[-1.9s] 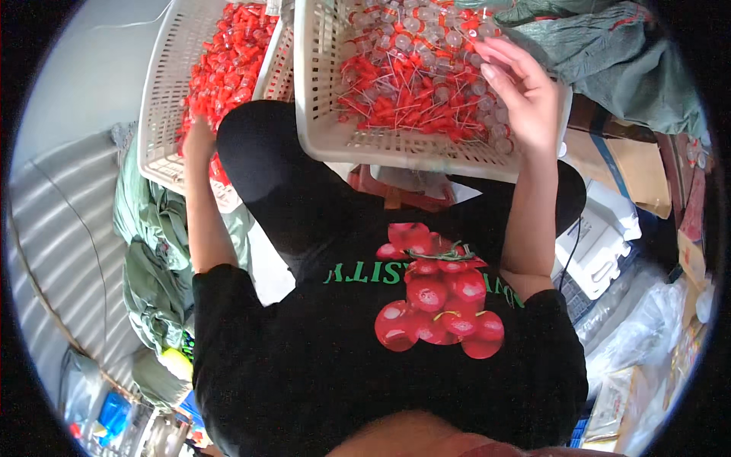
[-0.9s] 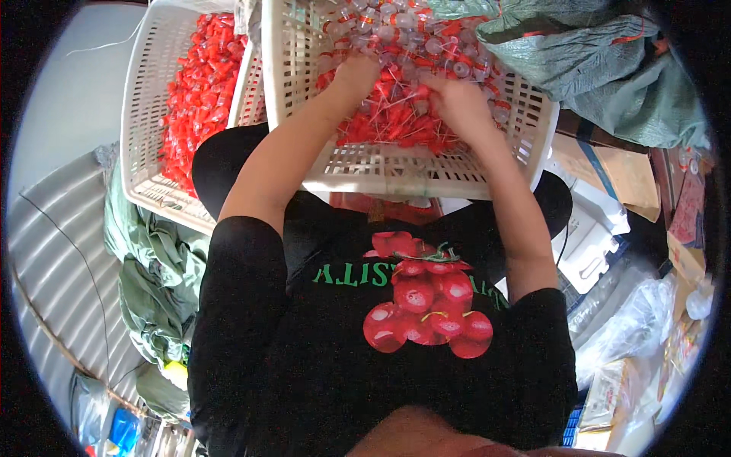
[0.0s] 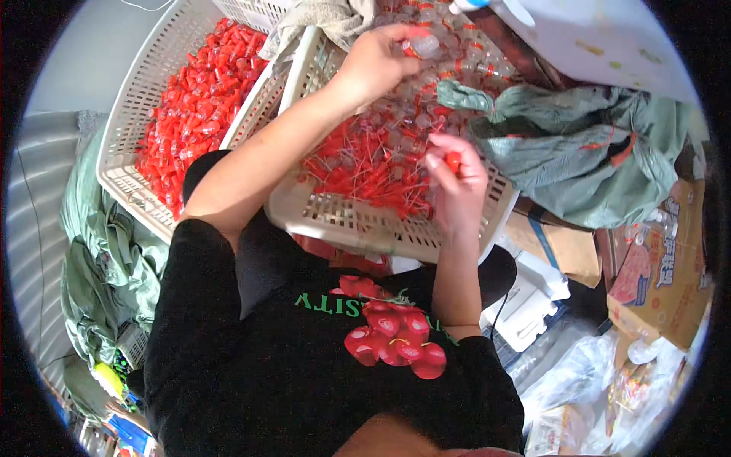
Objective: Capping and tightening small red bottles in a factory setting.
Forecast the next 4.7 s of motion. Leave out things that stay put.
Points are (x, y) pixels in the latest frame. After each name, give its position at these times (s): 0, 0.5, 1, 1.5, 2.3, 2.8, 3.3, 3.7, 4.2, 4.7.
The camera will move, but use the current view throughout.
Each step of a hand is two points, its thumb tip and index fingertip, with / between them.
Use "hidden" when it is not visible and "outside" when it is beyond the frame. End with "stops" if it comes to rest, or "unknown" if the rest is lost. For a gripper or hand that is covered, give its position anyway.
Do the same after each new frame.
small clear bottle with red label: (419, 48) (441, 36) (444, 31) (446, 31) (448, 31) (440, 37) (438, 250) (430, 282) (428, 285) (439, 312)
red spray cap with tube: (452, 163) (532, 64) (529, 46) (521, 50) (519, 50) (526, 65) (513, 257) (497, 322) (477, 323) (464, 330)
left hand: (424, 70)/(427, 44) (437, 53)/(433, 28) (450, 50)/(444, 22) unknown
right hand: (439, 156)/(441, 135) (561, 51)/(540, 31) (554, 29)/(533, 13) (545, 31)/(524, 23) (544, 29)/(523, 30) (557, 55)/(539, 36) (554, 265)/(564, 265) (523, 321)/(518, 302) (515, 320)/(509, 298) (488, 320)/(468, 303)

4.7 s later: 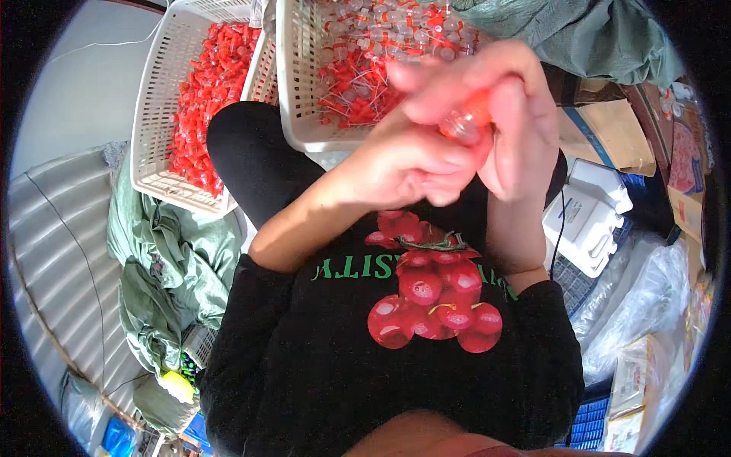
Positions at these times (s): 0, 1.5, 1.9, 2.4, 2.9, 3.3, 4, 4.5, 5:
red spray cap with tube: hidden hidden hidden hidden (420, 47) outside outside outside outside
left hand: (464, 154)/(481, 121) (371, 46)/(372, 46) (372, 56)/(371, 48) (379, 68)/(389, 58) outside outside outside outside outside
right hand: (499, 77)/(461, 63) (446, 62)/(445, 59) (433, 95)/(431, 93) (433, 95)/(426, 88) (420, 56)/(410, 33) outside outside outside outside

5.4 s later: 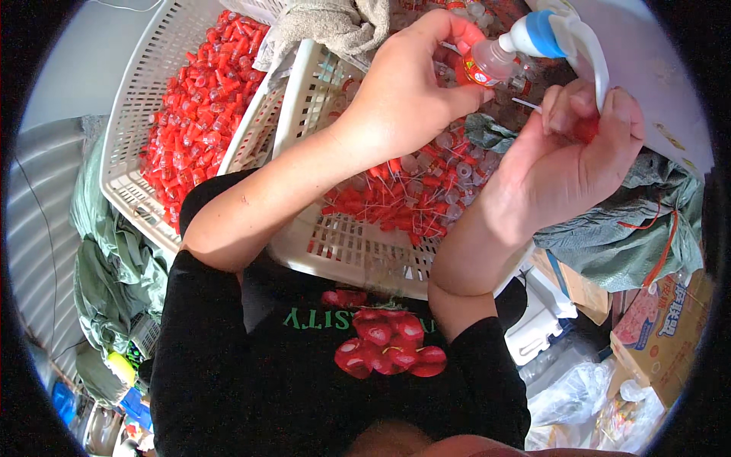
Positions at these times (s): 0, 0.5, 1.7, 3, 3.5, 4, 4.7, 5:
small clear bottle with red label: (484, 64) (479, 63) (429, 375) hidden hidden hidden hidden hidden
red spray cap with tube: (587, 128) (587, 139) (438, 417) hidden hidden hidden hidden hidden
small clear bottle with red label: hidden hidden hidden hidden hidden hidden (395, 163) (440, 80)
left hand: (480, 96)/(478, 50) (472, 93)/(471, 50) (437, 381)/(459, 362) (328, 130)/(337, 107) (400, 138)/(404, 123) (382, 187)/(390, 177) (391, 184)/(403, 158) (440, 114)/(448, 78)
right hand: (621, 102)/(611, 99) (625, 135)/(609, 105) (455, 412)/(438, 408) (449, 198)/(451, 187) (427, 199)/(427, 199) (421, 192)/(421, 188) (439, 174)/(448, 166) (441, 215)/(445, 194)

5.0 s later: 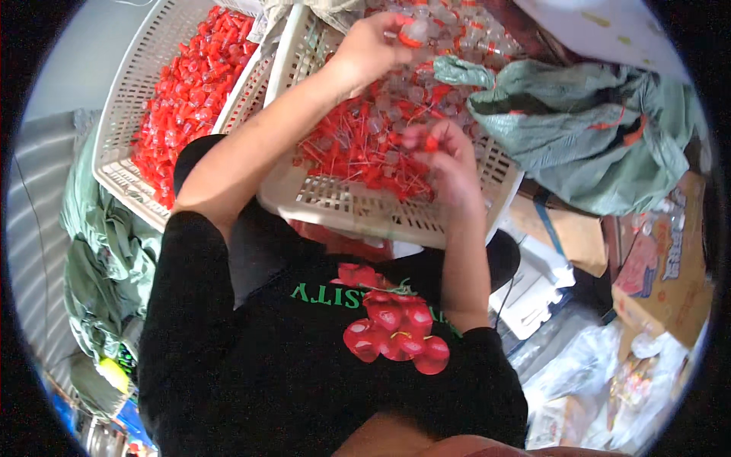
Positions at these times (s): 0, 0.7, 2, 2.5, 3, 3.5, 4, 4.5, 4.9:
small clear bottle with red label: (412, 33) (436, 8) (438, 1) (441, 3) (430, 11) (428, 217) (422, 273) (429, 236) (437, 209)
red spray cap with tube: (431, 143) (535, 16) (528, 20) (527, 18) (534, 42) (509, 233) (467, 295) (456, 230) (474, 211)
left hand: (415, 59)/(420, 33) (439, 28)/(430, 1) (436, 14)/outside (438, 22)/outside (435, 40)/(434, 9) (431, 244)/(440, 196) (423, 297)/(450, 260) (439, 252)/(456, 207) (441, 232)/(447, 195)
right hand: (426, 149)/(427, 130) outside outside/(535, 5) outside/(533, 1) (573, 33)/(555, 14) (522, 215)/(509, 187) (469, 279)/(451, 250) (472, 215)/(446, 200) (496, 209)/(487, 164)

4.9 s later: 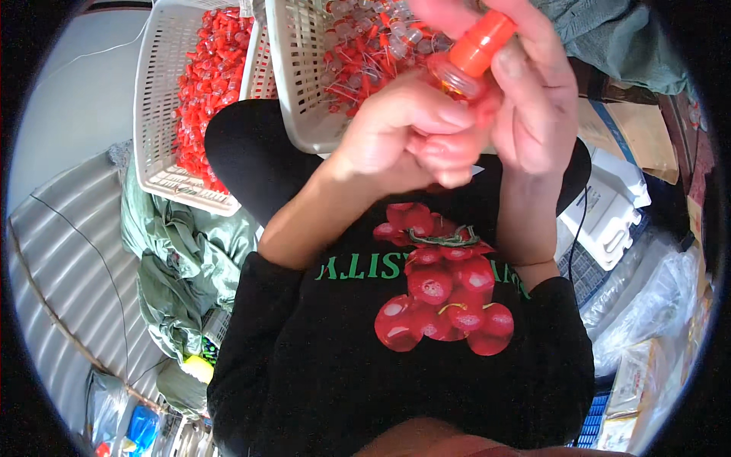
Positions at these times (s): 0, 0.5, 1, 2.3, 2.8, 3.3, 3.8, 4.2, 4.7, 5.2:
red spray cap with tube: (481, 43) (489, 63) hidden hidden hidden hidden hidden hidden hidden hidden
small clear bottle with red label: hidden hidden hidden outside outside outside outside outside outside (447, 11)
red spray cap with tube: hidden hidden hidden (444, 38) outside hidden hidden hidden hidden outside
left hand: (472, 106)/(462, 62) (485, 116)/(469, 79) (176, 127)/(162, 125) outside outside outside outside outside outside (454, 37)/outside
right hand: (500, 26)/outside (498, 66)/(493, 29) (452, 36)/(446, 14) (434, 58)/(421, 37) outside unknown

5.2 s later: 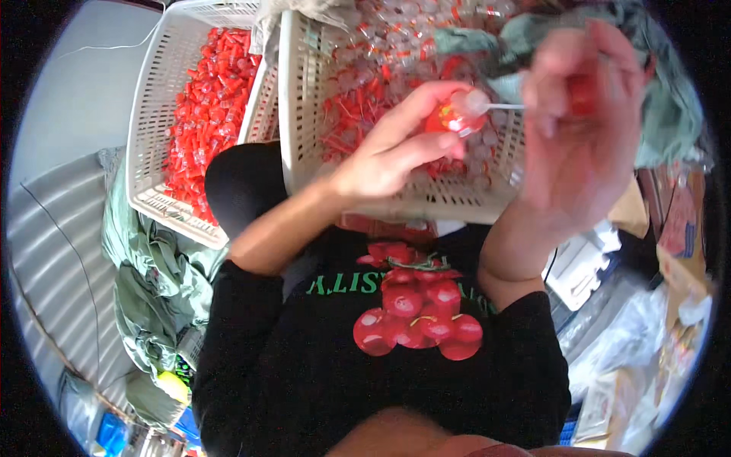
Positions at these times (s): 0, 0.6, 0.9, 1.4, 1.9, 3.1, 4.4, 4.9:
small clear bottle with red label: (460, 113) (458, 239) (461, 240) (453, 223) (456, 229) hidden hidden hidden
red spray cap with tube: (583, 95) (507, 277) (501, 243) (493, 245) (499, 240) hidden hidden hidden
small clear bottle with red label: hidden hidden hidden hidden hidden hidden (433, 75) outside
red spray cap with tube: hidden hidden hidden hidden hidden hidden (456, 95) (490, 80)
left hand: (461, 142)/(468, 95) (467, 265)/(477, 210) (474, 249)/(483, 210) (470, 241)/(478, 206) (475, 260)/(484, 222) (405, 117)/(405, 115) (436, 99)/(432, 66) (411, 8)/outside
right hand: (620, 79)/(591, 32) (525, 261)/(496, 231) (502, 228)/(468, 205) (492, 232)/(466, 201) (505, 240)/(517, 205) (441, 137)/(438, 130) (451, 101)/(449, 81) (472, 68)/(471, 44)

